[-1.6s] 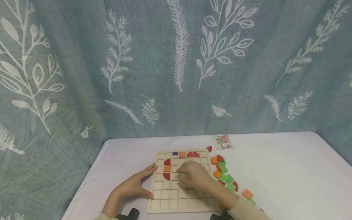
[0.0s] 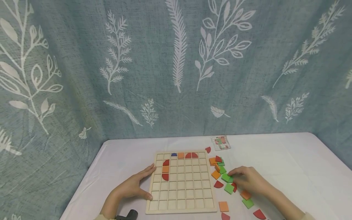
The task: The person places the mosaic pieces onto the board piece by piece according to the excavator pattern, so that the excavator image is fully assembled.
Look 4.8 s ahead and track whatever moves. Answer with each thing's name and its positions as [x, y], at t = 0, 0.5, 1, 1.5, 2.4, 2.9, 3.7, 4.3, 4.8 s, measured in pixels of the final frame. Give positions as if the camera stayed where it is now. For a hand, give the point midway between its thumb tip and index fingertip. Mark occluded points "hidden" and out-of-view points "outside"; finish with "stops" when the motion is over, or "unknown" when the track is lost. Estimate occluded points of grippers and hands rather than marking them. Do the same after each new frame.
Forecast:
green square tile: [230, 180] [231, 179] [232, 179] [234, 176] [177, 176] [173, 177] stops
right hand: [221, 176] [220, 174] [220, 178] [221, 174] [168, 174] [163, 175] [173, 170] [213, 156] [212, 158]

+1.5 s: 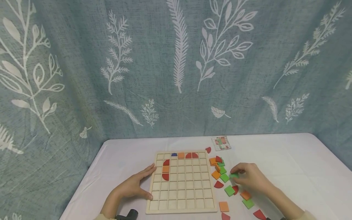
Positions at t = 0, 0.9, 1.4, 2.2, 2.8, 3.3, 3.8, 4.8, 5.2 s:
green square tile: [234, 176] [177, 176] [173, 177] stops
green square tile: [222, 161] [222, 161] [222, 161] [222, 161] [222, 161] hidden hidden [217, 162] [193, 170]
right hand: [221, 174] [168, 174] [164, 175] [173, 170] [213, 156] [212, 158] [218, 160] [208, 161] [185, 168]

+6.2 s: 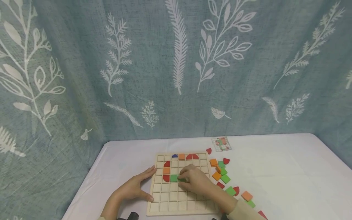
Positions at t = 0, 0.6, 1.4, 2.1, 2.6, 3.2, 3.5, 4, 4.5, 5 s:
green square tile: [221, 164] [221, 164] [222, 165] [222, 162] [197, 159] [182, 163] stops
right hand: [171, 179] [204, 159] [212, 162] [212, 161] [189, 159] [174, 163] [173, 165] [187, 159] [210, 167] [217, 172]

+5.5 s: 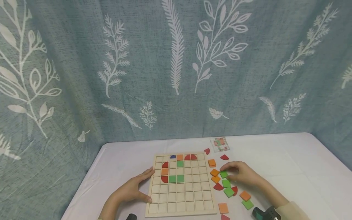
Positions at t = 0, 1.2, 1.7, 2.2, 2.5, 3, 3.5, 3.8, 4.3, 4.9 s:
red quarter-circle tile: [224, 158] [224, 158] [224, 158] [224, 158] [224, 158] [224, 158] [224, 160] [223, 161] [214, 158] [173, 169]
lime green square tile: [224, 174] [184, 171] [180, 170] stops
right hand: [215, 172] [177, 169] [172, 170] [173, 170] [194, 157] [213, 157] [214, 158] [214, 159] [205, 157] [166, 168]

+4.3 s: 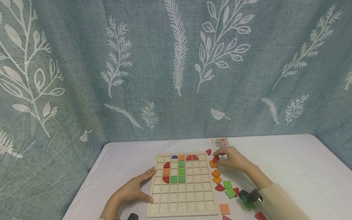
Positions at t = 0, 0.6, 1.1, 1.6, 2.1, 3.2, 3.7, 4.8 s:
red quarter-circle tile: [216, 159] [175, 170] stops
right hand: [206, 157] [168, 169] [164, 170] [165, 172] [165, 172] [196, 163] [217, 180] [217, 182]

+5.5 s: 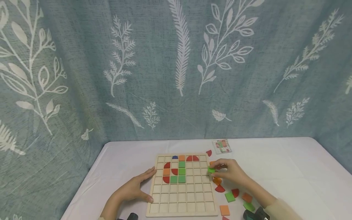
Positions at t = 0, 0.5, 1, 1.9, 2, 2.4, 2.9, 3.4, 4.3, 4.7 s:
lime green square tile: [212, 171] [184, 166] [175, 165] stops
orange square tile: [212, 163] [212, 163] [212, 163] [212, 163] [212, 163] [213, 164] [213, 164] [211, 163] [189, 165] [189, 164]
right hand: [202, 169] [176, 165] [167, 164] [169, 163] [172, 161] [194, 157] [203, 162] [200, 162] [180, 164] [185, 161]

